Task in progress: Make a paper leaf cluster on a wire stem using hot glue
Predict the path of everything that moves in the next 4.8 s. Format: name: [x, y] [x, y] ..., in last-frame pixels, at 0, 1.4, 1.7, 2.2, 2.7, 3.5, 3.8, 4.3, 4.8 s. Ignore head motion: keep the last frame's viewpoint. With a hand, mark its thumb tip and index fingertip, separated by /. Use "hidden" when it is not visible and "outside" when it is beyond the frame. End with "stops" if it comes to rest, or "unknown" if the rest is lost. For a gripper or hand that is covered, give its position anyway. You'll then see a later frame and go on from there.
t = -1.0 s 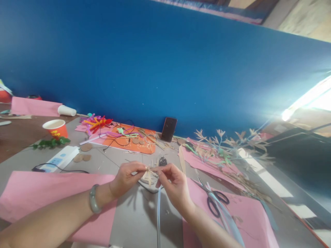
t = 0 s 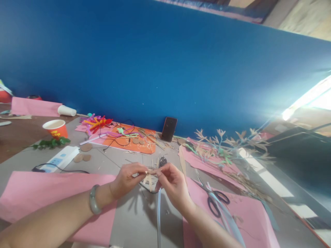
tan paper leaf cluster: [150, 176] [141, 153] [144, 161] [148, 173] [146, 169] [140, 152] [138, 149] [141, 153] [142, 155]
black hot glue gun: [163, 163] [163, 163] [163, 163] [163, 163] [163, 163] [164, 169] [169, 156] [166, 163] [157, 167]
left hand: [146, 174]/[150, 174] [146, 162]/[145, 164] [147, 165]/[146, 168] [145, 171]/[146, 171] [147, 169]/[145, 172] [143, 158]/[142, 160] [141, 156]/[140, 157] [143, 159]/[142, 161] [143, 159]/[142, 161]
right hand: [157, 169]/[159, 174] [178, 160]/[178, 168] [167, 158]/[163, 161] [169, 162]/[162, 170] [161, 167]/[161, 161] [176, 176]/[171, 168] [173, 163]/[174, 155] [169, 169]/[166, 171] [162, 173]/[167, 186]

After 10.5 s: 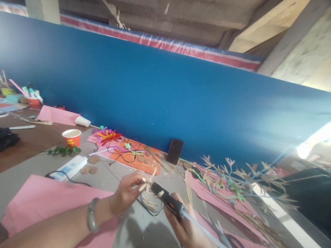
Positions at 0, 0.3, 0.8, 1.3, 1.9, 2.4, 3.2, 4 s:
tan paper leaf cluster: [148, 184] [148, 184] [148, 183] [148, 183] [148, 184] [147, 185] [146, 177] [143, 169]
black hot glue gun: [168, 200] [168, 199] [168, 199] [168, 199] [169, 199] [168, 197] [172, 187] [177, 183]
left hand: [146, 184]/[147, 188] [146, 185]/[146, 187] [147, 186]/[147, 188] [146, 185]/[147, 185] [146, 186]/[148, 186] [146, 185]/[148, 184] [150, 186]/[150, 185] [147, 175]/[145, 177]
right hand: [167, 206]/[171, 215] [167, 206]/[172, 216] [167, 205]/[171, 214] [168, 206]/[171, 214] [168, 206]/[171, 214] [168, 204]/[171, 214] [170, 193]/[174, 211] [174, 190]/[174, 195]

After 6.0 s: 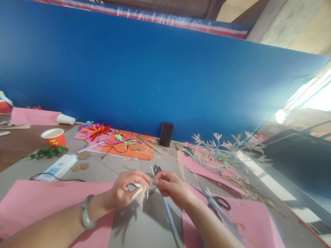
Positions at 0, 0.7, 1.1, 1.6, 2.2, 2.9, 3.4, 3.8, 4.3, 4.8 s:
tan paper leaf cluster: [143, 192] [143, 192] [143, 192] [147, 203] [148, 205] [147, 207] [147, 207] [148, 206] [148, 203] [148, 199]
left hand: [144, 187]/[148, 187] [143, 188]/[147, 186] [144, 187]/[149, 185] [142, 196]/[151, 193] [143, 197]/[151, 191] [143, 199]/[150, 193] [141, 197]/[149, 192] [142, 196]/[150, 191] [143, 197]/[150, 191] [144, 193]/[148, 191]
right hand: [153, 180]/[157, 185] [149, 189]/[152, 192] [157, 179]/[160, 186] [156, 188]/[156, 195] [159, 191]/[158, 197] [159, 202]/[151, 201] [157, 200]/[151, 201] [156, 199]/[151, 199] [155, 197]/[150, 197] [154, 194]/[148, 193]

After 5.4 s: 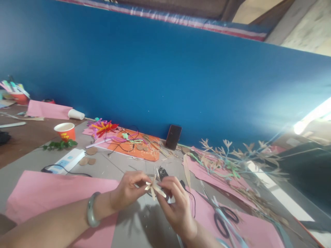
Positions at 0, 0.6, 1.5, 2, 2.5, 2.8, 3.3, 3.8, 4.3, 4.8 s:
left hand: [151, 185]/[151, 186] [152, 184]/[151, 184] [150, 186]/[151, 188] [151, 188]/[154, 187] [152, 188]/[156, 188] [153, 188]/[155, 190] [156, 193]/[154, 196] [156, 195]/[153, 196] [156, 195]/[154, 196] [155, 192]/[155, 193]
right hand: [161, 190]/[158, 188] [156, 188]/[157, 189] [154, 191]/[153, 190] [155, 190]/[154, 191] [156, 190]/[154, 190] [156, 190]/[157, 192] [155, 193]/[155, 194] [154, 192]/[155, 194] [154, 191]/[155, 195] [156, 190]/[157, 193]

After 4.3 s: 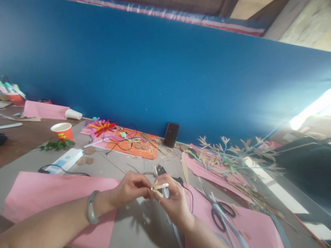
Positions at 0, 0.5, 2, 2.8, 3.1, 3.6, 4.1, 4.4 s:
tan paper leaf cluster: [157, 187] [157, 186] [156, 187] [154, 181] [154, 180] [156, 183] stops
left hand: [153, 192]/[152, 193] [153, 189]/[153, 191] [152, 187]/[151, 194] [147, 181]/[150, 182] [148, 180]/[150, 181] [150, 183]/[151, 185] stops
right hand: [152, 188]/[152, 192] [153, 188]/[155, 190] [154, 192]/[155, 186] [159, 192]/[172, 167] [159, 188]/[162, 181] [161, 190]/[156, 189] [160, 196]/[152, 193] [158, 196]/[156, 189]

